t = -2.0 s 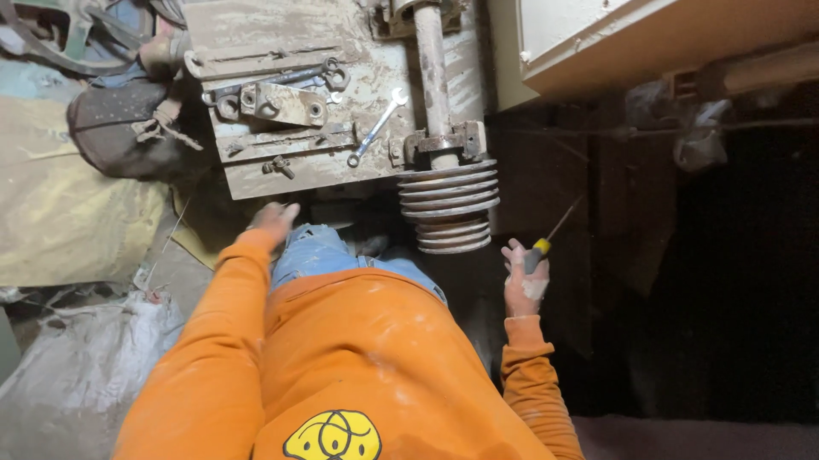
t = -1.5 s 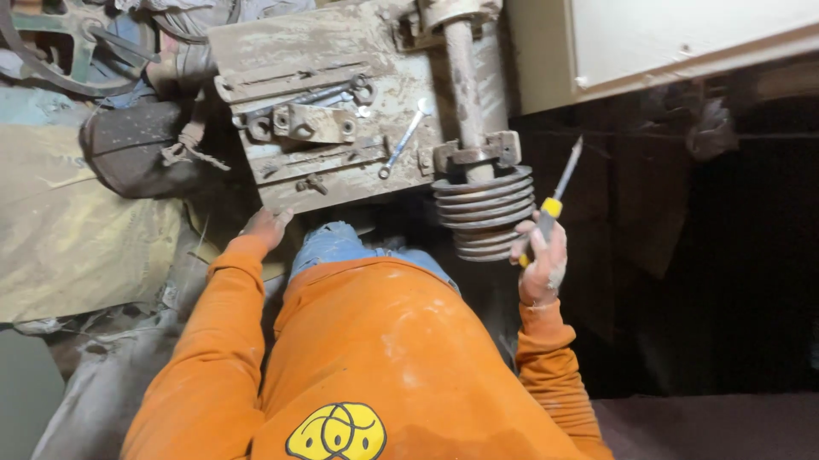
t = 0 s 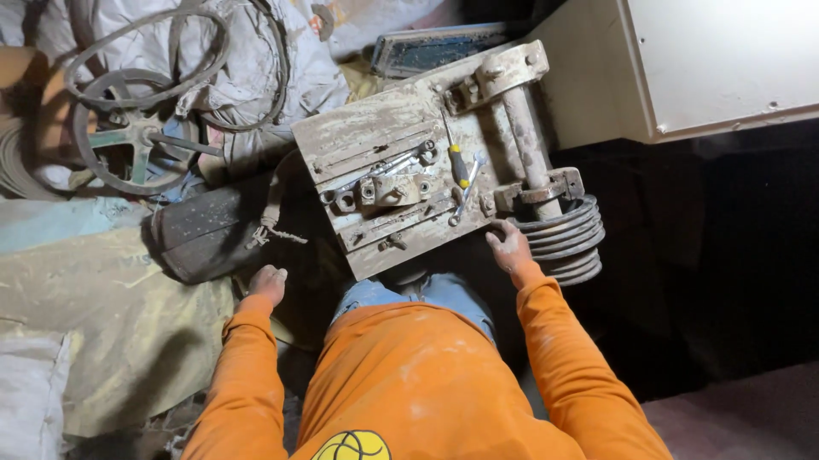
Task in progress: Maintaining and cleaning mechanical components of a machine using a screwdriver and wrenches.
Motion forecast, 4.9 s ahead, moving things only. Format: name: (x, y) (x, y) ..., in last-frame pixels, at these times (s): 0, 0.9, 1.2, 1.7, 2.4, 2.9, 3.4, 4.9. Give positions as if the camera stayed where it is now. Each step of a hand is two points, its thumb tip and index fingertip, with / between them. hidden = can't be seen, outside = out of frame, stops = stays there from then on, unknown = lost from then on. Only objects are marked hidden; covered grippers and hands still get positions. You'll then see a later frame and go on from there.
shiny silver combination wrench: (466, 190) (466, 190) (459, 187) (460, 192) (530, 116) (538, 60) (534, 73) (529, 74)
left hand: (282, 271)/(278, 277) (320, 280)/(314, 276) (298, 319)/(288, 314) (265, 224)/(260, 225) (488, 103)/(483, 91) (505, 55)/(511, 1) (507, 64)/(515, 13) (507, 57)/(516, 8)
right hand: (487, 233)/(491, 220) (473, 242)/(475, 233) (447, 217)/(460, 210) (461, 217)/(456, 218) (552, 136)/(550, 141) (568, 75)/(564, 80) (562, 72)/(563, 72) (550, 69)/(548, 74)

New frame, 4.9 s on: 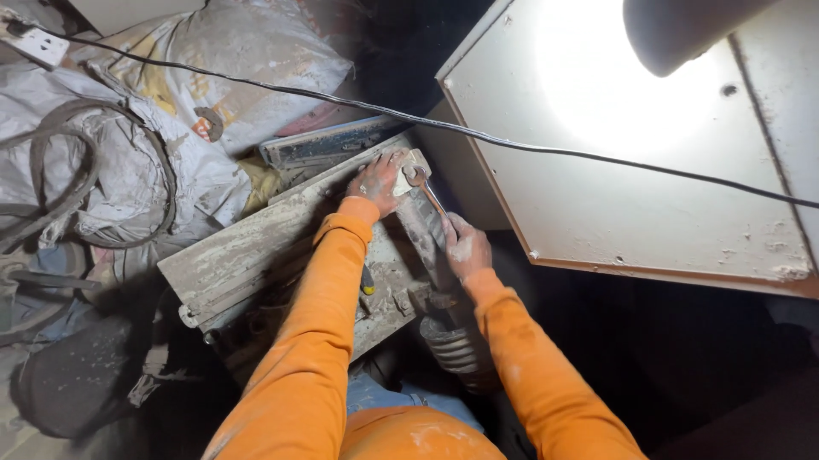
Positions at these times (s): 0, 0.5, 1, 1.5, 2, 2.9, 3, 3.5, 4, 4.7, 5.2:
right hand: (444, 222)/(447, 217) (460, 235)/(461, 233) (452, 234)/(454, 234) (461, 220)/(465, 213) (464, 224)/(462, 200) (458, 212)/(457, 206) (461, 212)/(457, 201) (467, 212)/(458, 195) (438, 217)/(433, 199) (445, 217)/(441, 230) (439, 211)/(445, 233)

